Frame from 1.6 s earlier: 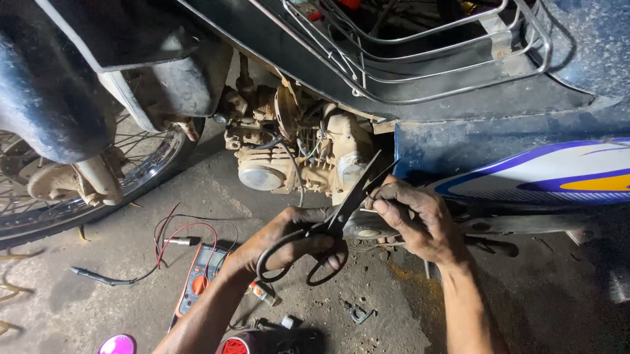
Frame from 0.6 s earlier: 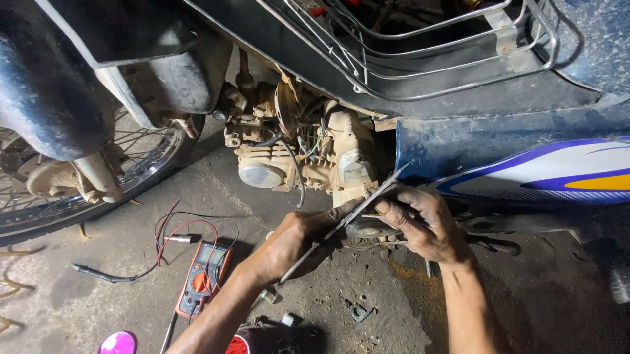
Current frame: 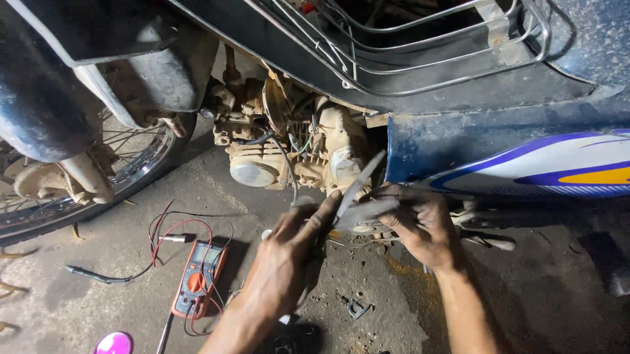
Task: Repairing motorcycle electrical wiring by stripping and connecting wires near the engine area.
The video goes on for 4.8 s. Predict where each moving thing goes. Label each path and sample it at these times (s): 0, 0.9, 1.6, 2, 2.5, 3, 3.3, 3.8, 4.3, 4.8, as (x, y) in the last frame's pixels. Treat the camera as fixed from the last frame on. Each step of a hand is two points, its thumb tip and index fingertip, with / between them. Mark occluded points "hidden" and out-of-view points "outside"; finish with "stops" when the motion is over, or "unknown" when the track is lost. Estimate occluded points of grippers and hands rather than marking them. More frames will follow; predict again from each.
large metal scissors: (337, 220) (337, 230) (337, 231) (308, 230) (327, 239) (316, 242) (324, 240) (331, 239) (335, 238) (341, 235)
bundle of thin coloured wires: (364, 198) (363, 203) (363, 214) (366, 196) (350, 212) (339, 222) (337, 217) (335, 224) (343, 221) (351, 218)
left hand: (312, 236)/(334, 191) (329, 252)/(347, 207) (320, 266)/(348, 255) (304, 254)/(306, 207) (315, 267)/(320, 220) (307, 270)/(308, 218) (307, 272)/(314, 221) (308, 266)/(322, 227) (315, 263)/(326, 223) (316, 248)/(336, 219)
right hand: (378, 214)/(373, 211) (368, 207)/(362, 207) (374, 227)/(371, 230) (370, 223)/(373, 203) (359, 230)/(358, 219) (339, 238)/(345, 229) (369, 221)/(363, 247) (344, 242)/(345, 228) (349, 239)/(348, 228) (362, 235)/(353, 218)

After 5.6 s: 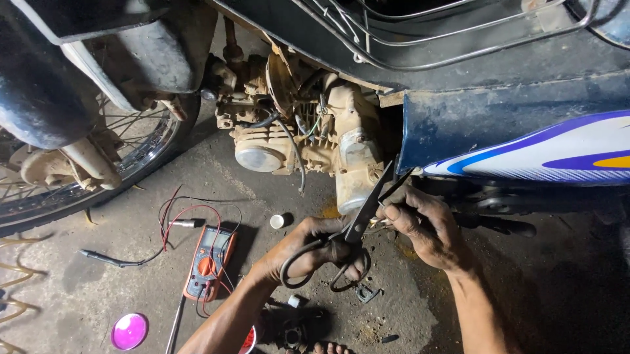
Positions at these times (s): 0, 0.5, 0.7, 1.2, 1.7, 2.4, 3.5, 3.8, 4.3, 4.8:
large metal scissors: (355, 228) (331, 215) (306, 230) (347, 223) (358, 217) (358, 216) (359, 223) (361, 225) (343, 216) (342, 216)
bundle of thin coloured wires: (380, 205) (375, 220) (378, 206) (381, 194) (383, 192) (376, 194) (379, 191) (388, 194) (391, 195) (396, 185)
left hand: (349, 249)/(366, 240) (330, 240)/(354, 215) (315, 254)/(333, 230) (337, 240)/(343, 202) (339, 241)/(349, 197) (337, 243)/(352, 196) (353, 245)/(364, 203) (346, 255)/(369, 234) (338, 245)/(364, 232) (334, 236)/(335, 199)
right hand: (387, 207)/(385, 219) (396, 217)/(387, 225) (384, 222)/(377, 204) (395, 215)/(380, 207) (388, 214)/(387, 206) (387, 214)/(378, 207) (390, 209)/(386, 206) (391, 209)/(396, 216) (396, 210)/(388, 214) (395, 207)/(395, 197)

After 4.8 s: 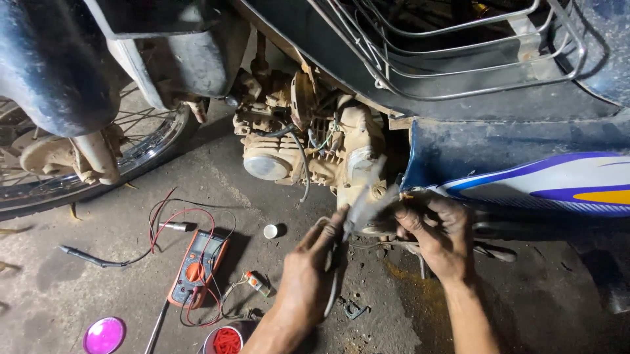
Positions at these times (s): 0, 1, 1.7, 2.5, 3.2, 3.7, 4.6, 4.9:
large metal scissors: (349, 224) (357, 214) (356, 218) (317, 194) (355, 216) (349, 203) (377, 197) (298, 190)
bundle of thin coloured wires: (404, 198) hidden hidden (384, 198) (388, 201) (377, 209) (388, 206) (402, 229)
left hand: (340, 243)/(344, 207) (361, 232)/(358, 196) (352, 238)/(359, 205) (361, 212)/(349, 187) (360, 234)/(358, 191) (363, 216)/(362, 188) (378, 211)/(376, 181) (310, 192)/(308, 181)
right hand: (401, 219)/(403, 209) (397, 237)/(391, 215) (458, 283)/(426, 212) (389, 214)/(384, 213) (381, 214)/(381, 220) (379, 222)/(375, 217) (392, 218)/(383, 217) (403, 234)/(396, 237)

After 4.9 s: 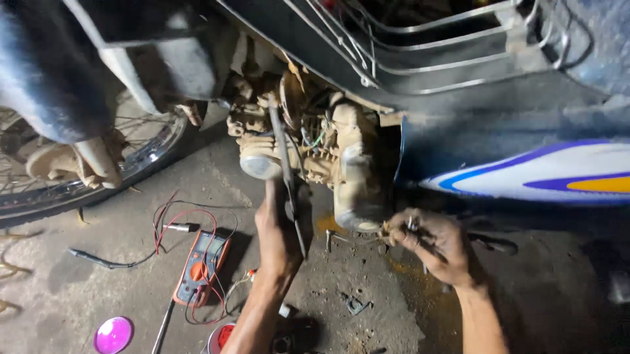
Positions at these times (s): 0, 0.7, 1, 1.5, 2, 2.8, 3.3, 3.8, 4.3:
large metal scissors: (290, 192) (325, 192) (329, 190) (325, 193) (318, 198) (337, 224) (338, 240) (342, 241) (309, 225)
bundle of thin coloured wires: (394, 227) (370, 217) (367, 220) (365, 219) (364, 218) (368, 223) (373, 216) stops
left hand: (302, 193)/(300, 183) (360, 224)/(353, 194) (355, 223)/(347, 192) (353, 222)/(346, 195) (350, 219)/(340, 193) (322, 252)/(325, 205) (325, 278)/(321, 225) (326, 270)/(325, 225) (307, 260)/(293, 215)
right hand: (396, 232)/(389, 235) (384, 247)/(378, 221) (375, 239)/(378, 220) (371, 237)/(372, 222) (370, 234)/(371, 220) (376, 233)/(379, 219) (374, 234)/(387, 244) (371, 234)/(375, 235) (379, 225)/(374, 220)

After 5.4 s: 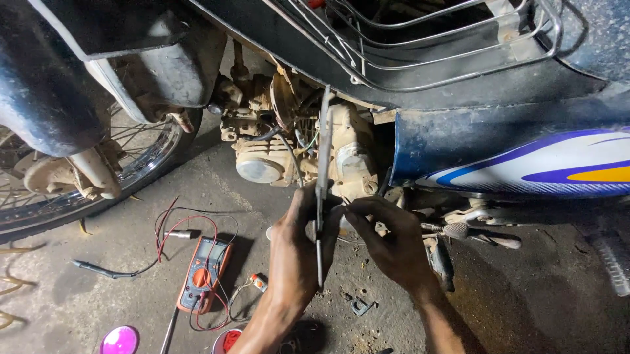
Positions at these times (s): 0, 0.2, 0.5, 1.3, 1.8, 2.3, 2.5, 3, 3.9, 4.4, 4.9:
large metal scissors: (321, 195) (319, 223) (319, 231) (326, 227) (334, 229) (337, 223) (337, 224) (350, 242) (299, 269) outside outside
bundle of thin coloured wires: (345, 206) (359, 204) (350, 211) (357, 215) (363, 215) (377, 211) (376, 214) (384, 221) (386, 229) hidden hidden
left hand: (340, 212)/(331, 189) (307, 260)/(305, 208) (314, 255)/(314, 216) (324, 247)/(326, 208) (324, 257)/(332, 215) (323, 243)/(336, 200) (320, 235)/(337, 201) (350, 264)/(362, 258) (286, 302)/(306, 297) outside outside
right hand: (349, 221)/(347, 211) (359, 219)/(358, 214) (358, 227)/(358, 218) (362, 230)/(358, 219) (370, 227)/(364, 220) (384, 231)/(386, 219) (385, 228)/(379, 216) (395, 227)/(385, 212) (401, 245)/(376, 222) outside/(335, 333) outside/(312, 349)

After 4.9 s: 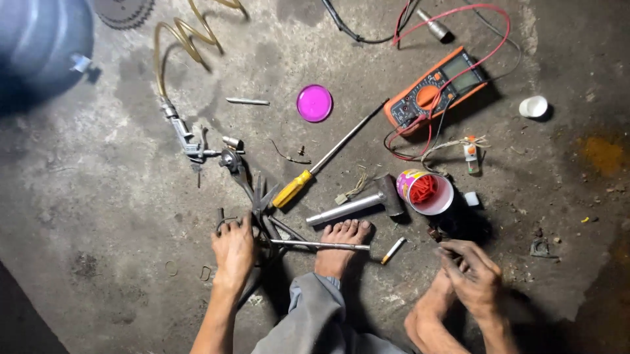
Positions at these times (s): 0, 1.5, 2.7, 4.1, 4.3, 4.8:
large metal scissors: (258, 209) (259, 217) (259, 217) (253, 226) (318, 246) (443, 254)
pink and yellow can of red sleeves: (425, 192) (424, 185) (431, 191) (473, 206) stops
short piece of dark wire: (287, 156) (399, 222) (425, 218) (449, 237) (480, 247) hidden
red heat-shrink sleeve: hidden hidden hidden (459, 254) (479, 268) hidden
left hand: (246, 234)/(245, 212) (381, 206)/(400, 206) (401, 220)/(413, 210) (260, 252)/(252, 221) (323, 259)/(337, 235) (388, 263)/(429, 234)
right hand: (438, 257)/(443, 247) (424, 199)/(422, 209) (448, 222)/(437, 206) (434, 244)/(430, 229) (451, 260)/(455, 242) (488, 273)/(489, 255)

